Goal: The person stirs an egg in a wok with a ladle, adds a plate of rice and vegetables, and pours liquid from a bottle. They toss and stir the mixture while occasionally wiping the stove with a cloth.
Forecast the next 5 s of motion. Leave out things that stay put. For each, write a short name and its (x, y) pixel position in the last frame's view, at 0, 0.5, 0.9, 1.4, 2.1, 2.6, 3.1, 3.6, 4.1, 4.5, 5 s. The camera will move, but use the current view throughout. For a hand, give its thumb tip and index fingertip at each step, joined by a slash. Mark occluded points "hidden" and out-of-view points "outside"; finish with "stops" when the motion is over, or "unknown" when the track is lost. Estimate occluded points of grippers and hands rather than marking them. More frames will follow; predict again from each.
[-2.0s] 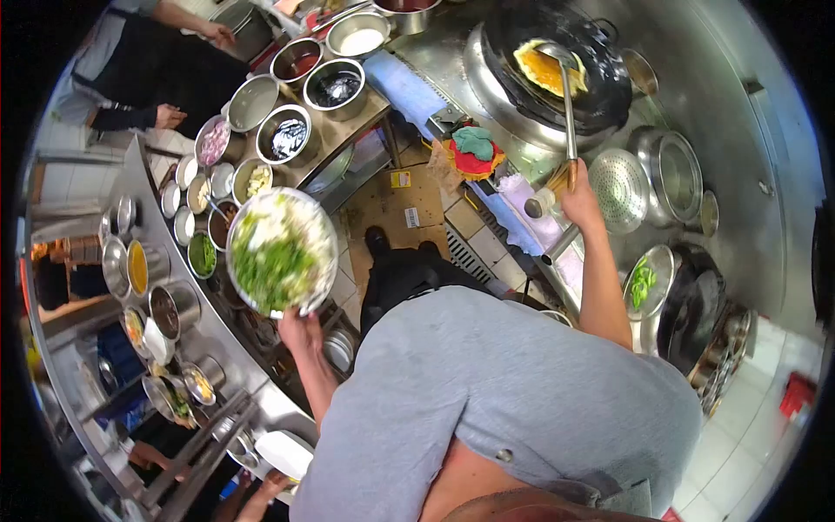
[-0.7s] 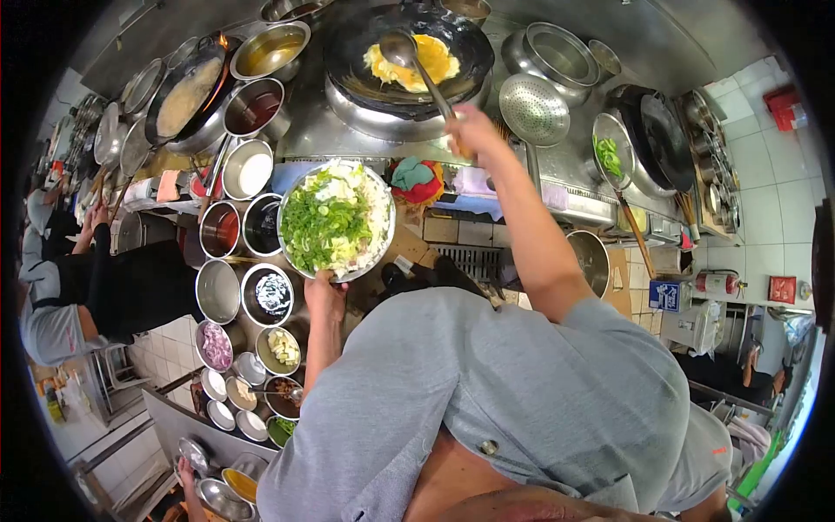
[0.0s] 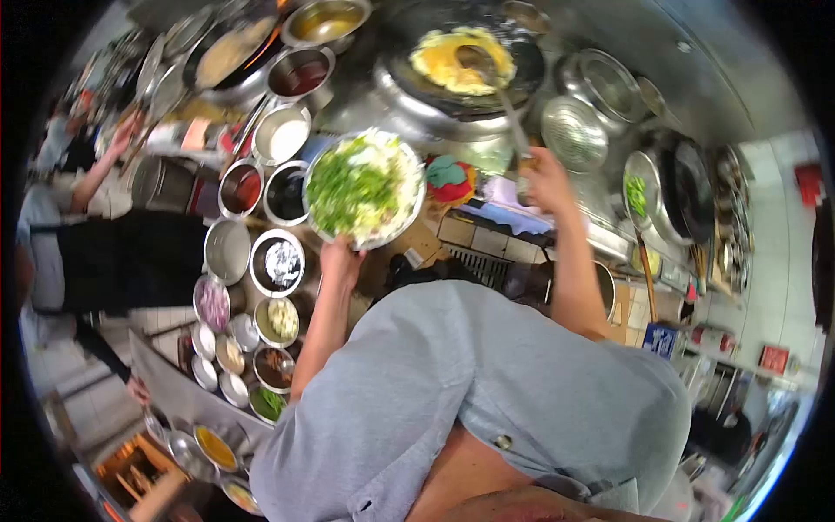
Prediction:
long metal ladle: (506, 104) (482, 95) (489, 83) (490, 92) (497, 79) (490, 85) (485, 89) (526, 98) (521, 86) (497, 87) (520, 106)
round metal colander plate: (364, 189) (357, 145) stops
teal cloth: (445, 172) (445, 172) (445, 172) (445, 172) (445, 172) (445, 172) (445, 172) (460, 174) (430, 114) (441, 104) (458, 109)
rice and chopped vegetables: (364, 187) (355, 144) (353, 142) stops
left hand: (349, 229)/(347, 220) (354, 174)/(351, 168) (350, 175)/(353, 171) (346, 173)/(357, 173) (380, 244)/(381, 253) (421, 151)/(420, 151) (476, 108)/(465, 104) (457, 181)/(455, 151) (422, 88)/(439, 102) (447, 91)/(449, 96) (460, 94)/(468, 99)
right hand: (522, 168)/(527, 149) (505, 145)/(507, 130) (505, 131)/(510, 117) (515, 144)/(515, 131) (500, 129)/(504, 114) (498, 132)/(503, 116) (507, 148)/(506, 136) (564, 178)/(563, 150) (525, 121)/(532, 107) (527, 158)/(528, 135) (577, 166)/(569, 139)

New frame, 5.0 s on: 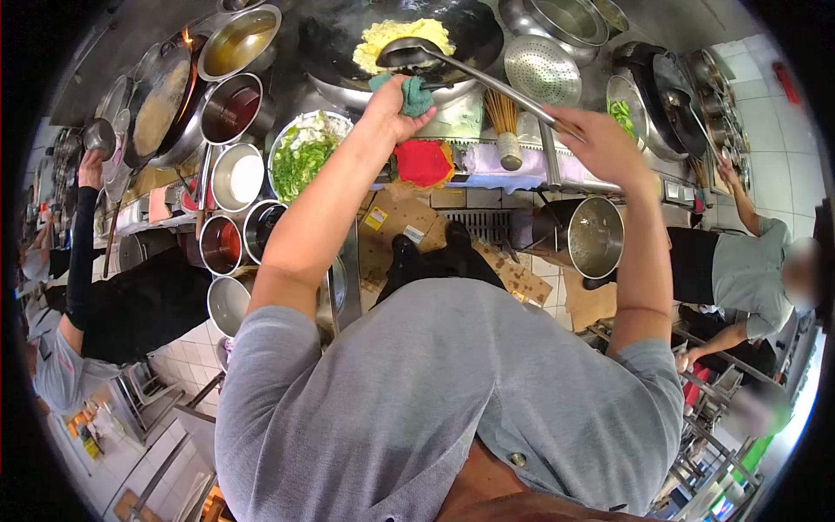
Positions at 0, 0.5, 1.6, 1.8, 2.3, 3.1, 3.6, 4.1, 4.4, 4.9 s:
long metal ladle: (480, 76) (478, 66) (442, 59) (474, 40) (446, 40) (475, 69) (446, 56) (505, 37) (527, 33) (554, 38)
round metal colander plate: (311, 157) (311, 157) (319, 160) (317, 162) (324, 156) (292, 139) (297, 119) (304, 48) outside (332, 24)
teal cloth: (410, 94) (409, 97) (419, 161) stops
scrambled egg: (402, 43) (385, 45) (410, 31) (427, 36) (393, 34) (407, 39) (401, 37) (425, 21) stops
rice and chopped vegetables: (307, 157) (307, 157) (315, 160) (314, 161) (322, 156) (289, 137) (290, 120) (303, 45) outside (405, 37)
left hand: (407, 76)/(418, 79) (409, 76)/(414, 79) (333, 193)/(337, 186) (335, 187)/(335, 180) (330, 193)/(331, 190) (285, 190)/(289, 183) (293, 168)/(295, 162) (265, 76)/(268, 82) outside outside
right hand: (563, 130)/(547, 101) (558, 143)/(548, 108) (511, 111)/(501, 90) (511, 91)/(505, 71) (478, 83)/(474, 63) (541, 128)/(535, 100) (490, 114)/(487, 98) (542, 91)/(536, 71) (576, 111)/(572, 86) (595, 113)/(595, 84)

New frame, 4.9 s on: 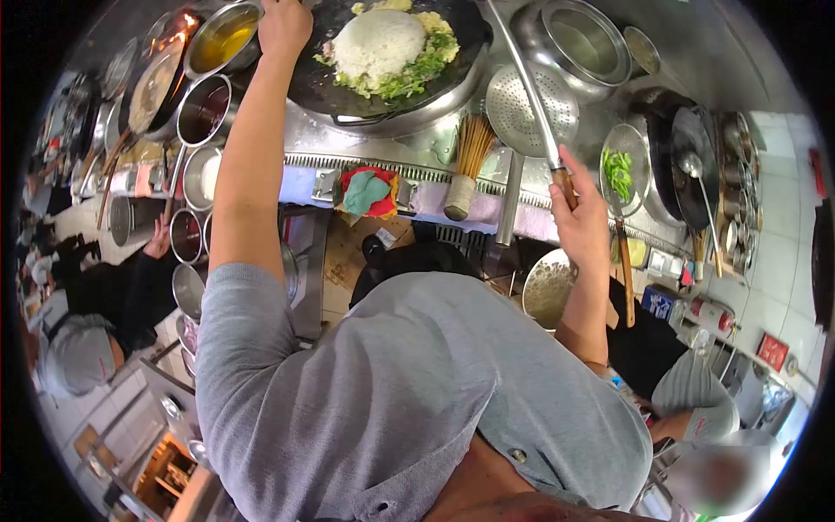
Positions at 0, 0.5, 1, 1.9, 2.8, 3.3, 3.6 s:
long metal ladle: (526, 78) (624, 34) (449, 30) (434, 95) hidden hidden (408, 74)
round metal colander plate: (277, 47) (233, 90) (261, 313) (337, 445) hidden hidden hidden
sauce squeeze bottle with pink cap: hidden hidden hidden hidden outside outside (193, 510)
left hand: (303, 6)/outside (221, 126)/(214, 118) (263, 353)/(259, 340) (371, 456)/(365, 450) outside outside (210, 487)/(178, 485)
right hand: (552, 184)/(562, 146) (597, 133)/(613, 83) (494, 115)/(495, 85) (382, 205)/(380, 197) (382, 254)/(389, 254) (416, 169)/(431, 131) (442, 133)/(442, 111)

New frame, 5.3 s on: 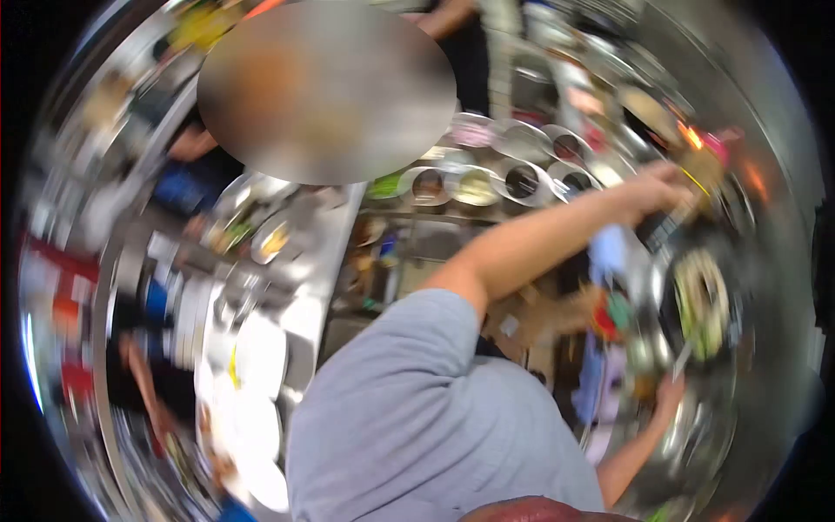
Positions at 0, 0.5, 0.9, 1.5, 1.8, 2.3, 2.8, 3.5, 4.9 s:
long metal ladle: (685, 352) (690, 358) (740, 355) (707, 327) (706, 331) (700, 304) (709, 314) (698, 315) (715, 311)
sauce squeeze bottle with pink cap: (686, 193) (106, 113) hidden hidden hidden hidden hidden hidden hidden
rice and chopped vegetables: (701, 300) (701, 300) (701, 300) (704, 303) (707, 297) (702, 302) (704, 302) (700, 305) (712, 280)
left hand: (684, 191)/(684, 178) (118, 98)/(100, 123) (197, 72)/(183, 68) (679, 310)/(679, 311) (678, 306)/(675, 307) (679, 310)/(676, 308) stops
right hand: (667, 366)/(670, 361) (656, 370)/(663, 364) (698, 394)/(709, 391) (684, 363)/(695, 361) (668, 383)/(673, 382) (679, 330)/(688, 336) (686, 345)/(692, 346) (671, 351)/(682, 351) (677, 387)/(702, 371)

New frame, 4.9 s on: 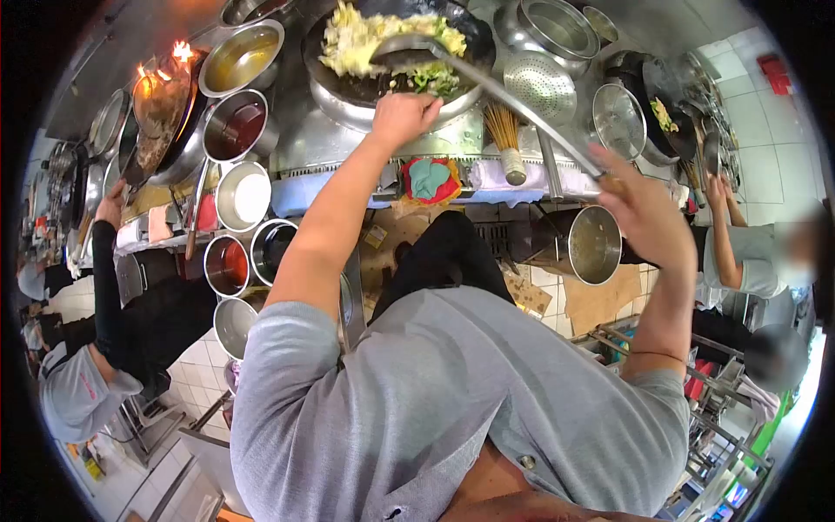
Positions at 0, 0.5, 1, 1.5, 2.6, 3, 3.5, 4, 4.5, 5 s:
long metal ladle: (493, 89) (441, 59) (440, 50) (441, 72) (426, 50) (451, 58) (440, 34) (451, 87) (457, 69) (419, 58)
rice and chopped vegetables: (389, 44) (403, 42) (399, 39) (397, 40) (402, 43) (399, 46) (397, 49) (399, 59) (400, 56) (401, 51)
left hand: (441, 102)/(429, 105) (425, 102)/(418, 100) (426, 102)/(420, 102) (427, 103)/(420, 102) (424, 100)/(418, 99) (423, 101)/(418, 100) (423, 101)/(419, 101) (424, 98)/(419, 97) (424, 109)/(421, 95) (428, 114)/(416, 91)
right hand: (600, 190)/(586, 140) (480, 111)/(480, 90) (481, 111)/(480, 89) (488, 129)/(486, 108) (460, 95)/(461, 76) (488, 99)/(489, 86) (473, 89)/(474, 71) (493, 133)/(488, 112) (504, 125)/(499, 104) (467, 109)/(464, 91)

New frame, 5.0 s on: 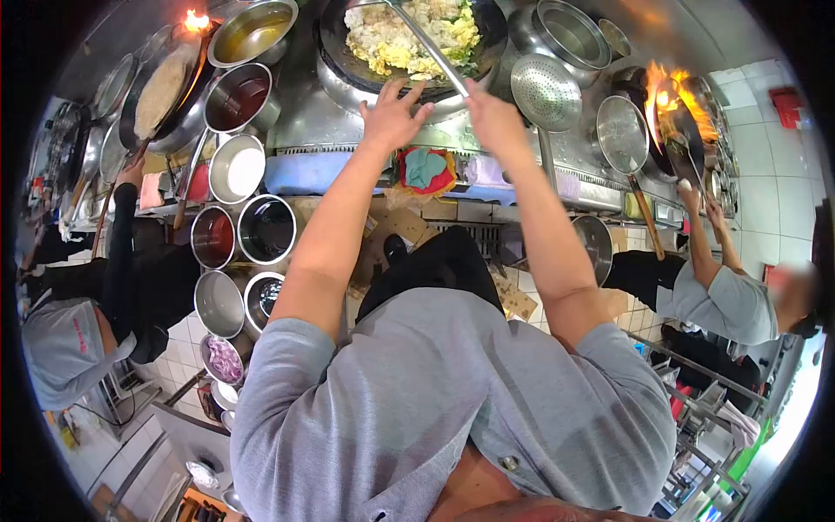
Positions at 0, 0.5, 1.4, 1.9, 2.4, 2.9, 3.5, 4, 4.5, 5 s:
long metal ladle: (428, 46) (436, 69) (434, 28) (491, 83) (433, 63) (504, 107) (500, 117) (448, 80) (451, 82) (480, 96)
left hand: (430, 103)/(422, 79) (432, 105)/(421, 78) (432, 108)/(422, 79) (429, 99)/(422, 83) (433, 87)/(425, 90) (464, 89)/(446, 93) (435, 89)/(423, 91) (432, 89)/(420, 94) (434, 89)/(426, 88) (459, 99)/(444, 100)
right hand: (470, 100)/(469, 83) (479, 115)/(477, 94) (465, 86)/(467, 67) (543, 151)/(539, 119) (468, 111)/(472, 87) (612, 196)/(589, 148) (559, 190)/(552, 150) (492, 139)/(489, 114) (500, 145)/(500, 115) (573, 170)/(550, 125)

